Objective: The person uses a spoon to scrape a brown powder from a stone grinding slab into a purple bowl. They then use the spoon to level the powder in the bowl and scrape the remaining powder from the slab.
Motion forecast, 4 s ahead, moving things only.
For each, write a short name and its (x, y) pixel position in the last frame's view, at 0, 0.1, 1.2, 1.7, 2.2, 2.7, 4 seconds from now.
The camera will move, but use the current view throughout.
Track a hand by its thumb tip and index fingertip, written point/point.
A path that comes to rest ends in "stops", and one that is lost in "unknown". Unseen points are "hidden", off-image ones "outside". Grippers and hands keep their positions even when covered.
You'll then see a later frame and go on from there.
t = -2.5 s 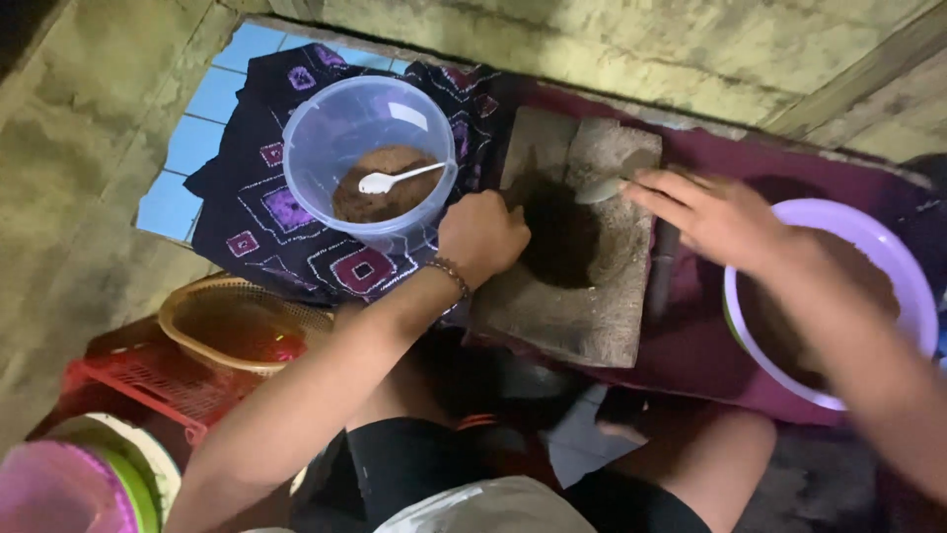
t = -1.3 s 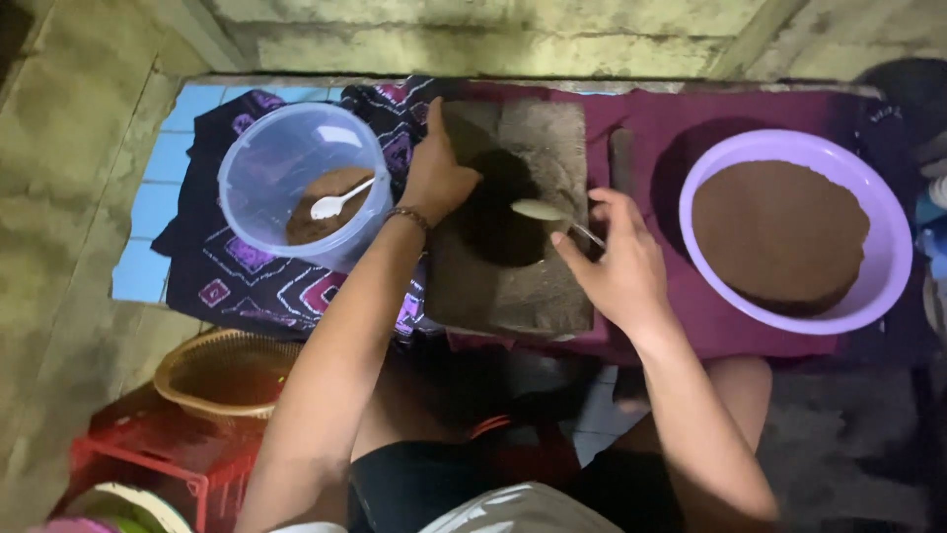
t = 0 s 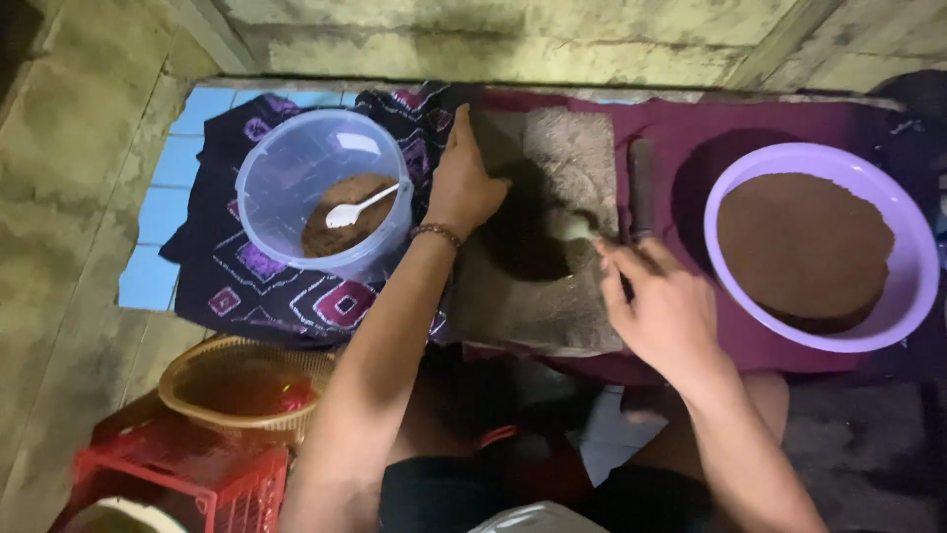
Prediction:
purple bowl of brown powder: (821, 246) (821, 246) (821, 246) (821, 246) (821, 246) (821, 246) (745, 239)
dark rod-shaped pestle: (642, 207) (642, 207) (642, 207) (670, 215) (629, 212) (615, 214) (615, 214)
left hand: (505, 189)/(464, 110) (507, 188)/(463, 108) (505, 185)/(464, 107) (525, 185)/(475, 111) (525, 184)/(477, 109) (517, 182)/(473, 111) (518, 182)/(471, 113)
right hand: (609, 274)/(598, 257) (618, 277)/(597, 255) (844, 264)/(864, 257) (637, 270)/(665, 235) (595, 274)/(612, 232) (801, 267)/(836, 234) (813, 288)/(865, 236)

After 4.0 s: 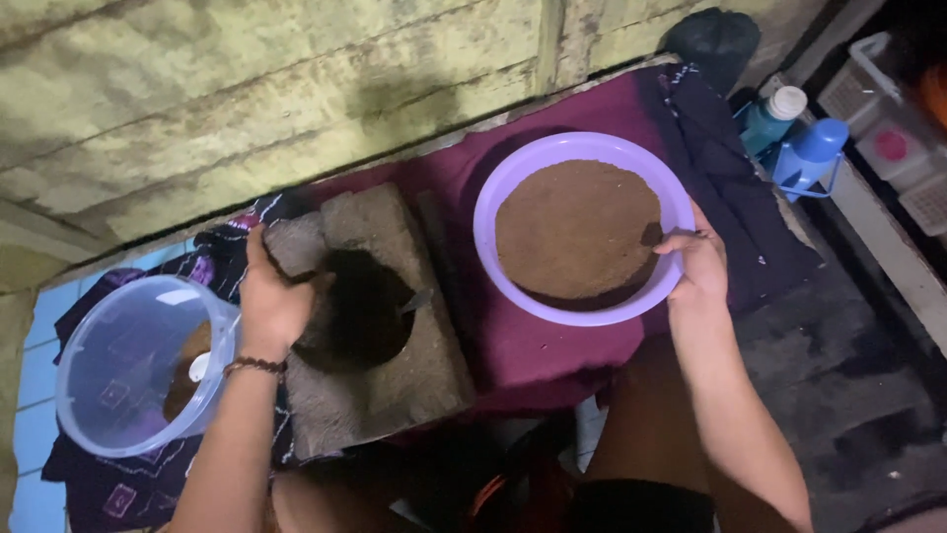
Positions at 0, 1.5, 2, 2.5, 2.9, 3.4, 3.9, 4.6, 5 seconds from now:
metal spoon: (413, 303) (413, 303) (388, 315) (341, 321) (292, 337) (292, 337) (292, 337) (292, 337) (312, 352)
stone grinding slab with a hollow: (367, 318) (363, 311) (378, 307) (386, 301) (382, 302) (383, 305) (385, 308) (366, 311) (397, 299)
purple bowl of brown powder: (584, 228) (534, 245) (534, 245) (534, 245) (534, 245) (570, 239) (608, 235) (586, 236) (586, 236)
left hand: (331, 276)/(264, 232) (334, 277)/(263, 226) (328, 278)/(264, 223) (335, 269)/(271, 215) (336, 274)/(264, 222) (339, 271)/(269, 216) (342, 274)/(268, 220) (341, 271)/(272, 217) (351, 267)/(288, 209)
right hand: (644, 254)/(666, 191) (398, 358)/(443, 249) (438, 347)/(445, 269) (445, 346)/(454, 266) (479, 314)/(486, 258) (635, 251)/(653, 201) (673, 228)/(687, 191) (395, 435)/(383, 389) (433, 414)/(427, 368)

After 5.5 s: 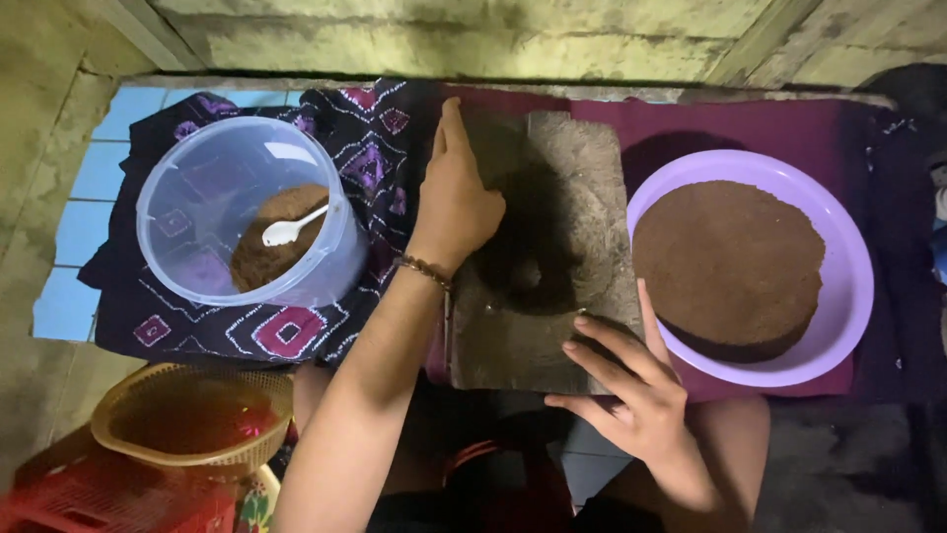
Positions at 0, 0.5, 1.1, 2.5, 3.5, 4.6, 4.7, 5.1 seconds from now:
metal spoon: (516, 281) (525, 277) (550, 278) (530, 292) hidden (527, 270) (538, 266) (581, 250)
stone grinding slab with a hollow: (542, 252) (545, 252) (551, 252) (516, 257) (509, 262) (529, 250) (531, 250) (544, 254)
right hand: (543, 398)/(567, 350) (546, 398)/(572, 351) (555, 401)/(582, 352) (565, 385)/(582, 349) (506, 389)/(530, 359) (497, 299)/(473, 276) (530, 294)/(505, 271) (584, 283)/(590, 265)

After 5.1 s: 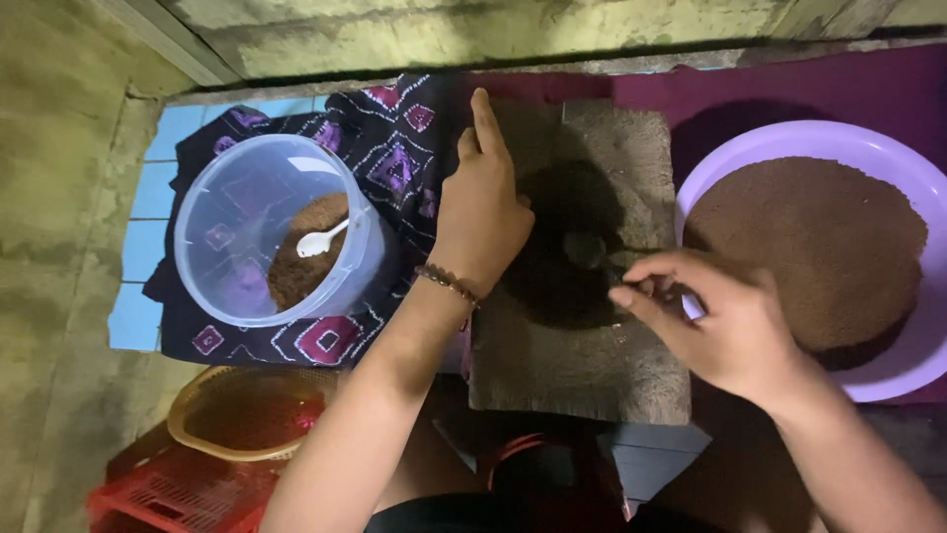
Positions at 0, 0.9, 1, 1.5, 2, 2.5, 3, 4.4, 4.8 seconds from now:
metal spoon: (618, 259) (625, 236) (622, 250) (628, 230) (634, 211) (614, 230) (619, 264) (642, 248) (633, 254)
right hand: (622, 299)/(628, 279) (652, 251)/(637, 237) (651, 261)/(643, 247) (635, 241)/(614, 236) (647, 235)/(642, 217) (668, 242)/(647, 235) (659, 276)/(668, 290) (633, 241)/(641, 284) (646, 234)/(637, 273)

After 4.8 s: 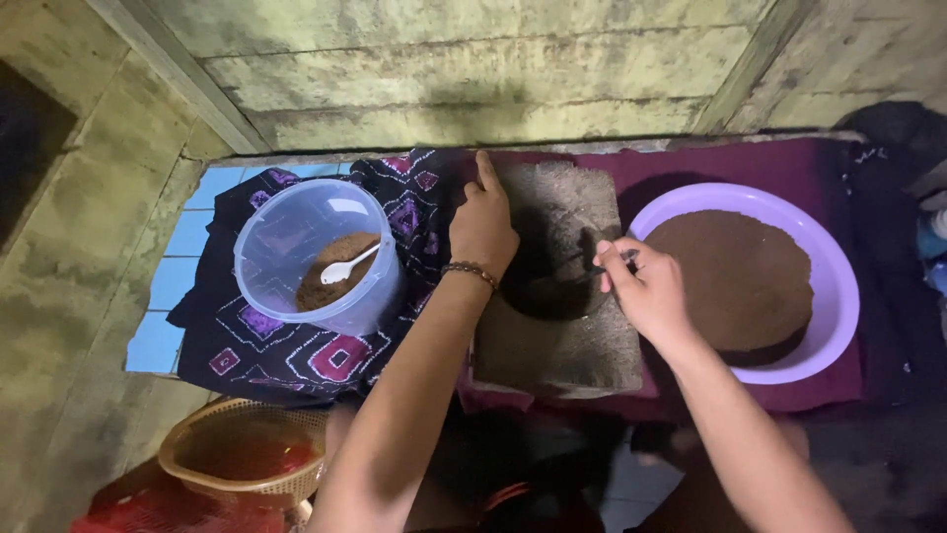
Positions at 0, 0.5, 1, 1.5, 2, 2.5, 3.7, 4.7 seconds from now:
metal spoon: (595, 268) (593, 272) (604, 271) (599, 281) (745, 263) (815, 279) (793, 263) (797, 266)
stone grinding slab with a hollow: (555, 275) (553, 280) (546, 284) (526, 278) (531, 283) stops
left hand: (496, 229)/(481, 157) (494, 230)/(477, 157) (500, 237)/(475, 159) (509, 242)/(471, 160) (515, 242)/(476, 160) stops
right hand: (601, 247)/(597, 278) (630, 241)/(615, 257) (647, 247)/(635, 252) (635, 252)/(622, 267) (803, 257)/(786, 257) (871, 267)/(847, 277) (853, 251)/(829, 262) (856, 254)/(828, 268)

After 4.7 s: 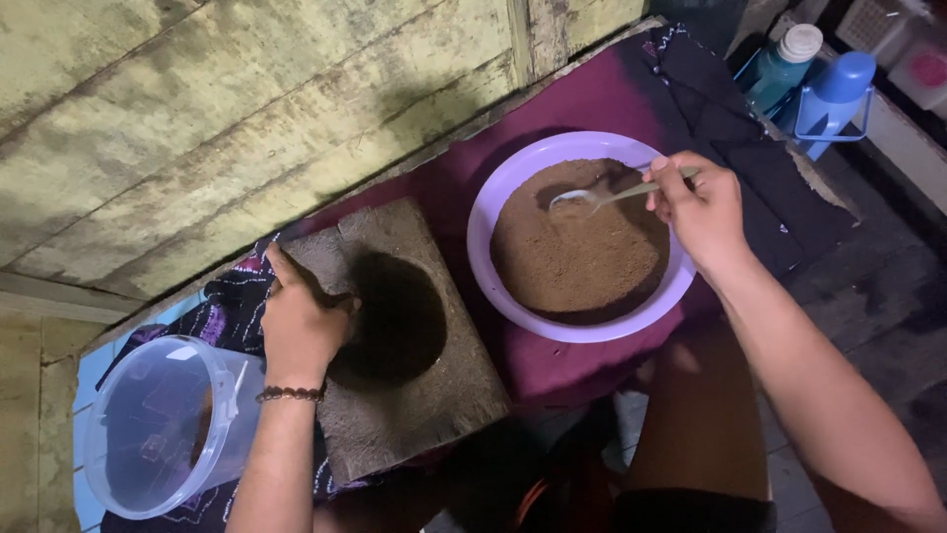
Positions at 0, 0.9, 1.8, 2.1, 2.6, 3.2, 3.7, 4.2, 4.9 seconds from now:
metal spoon: (617, 195) (598, 261) (597, 243) (601, 220) (624, 214) (616, 250) (617, 234) (614, 191) (624, 198)
right hand: (659, 160)/(643, 184) (620, 251)/(617, 262) (655, 273)/(666, 271) (658, 262)/(671, 259) (677, 255)/(685, 255) (672, 271)/(670, 273) (669, 233)/(678, 230) (661, 232)/(675, 226) (675, 238)/(685, 234)

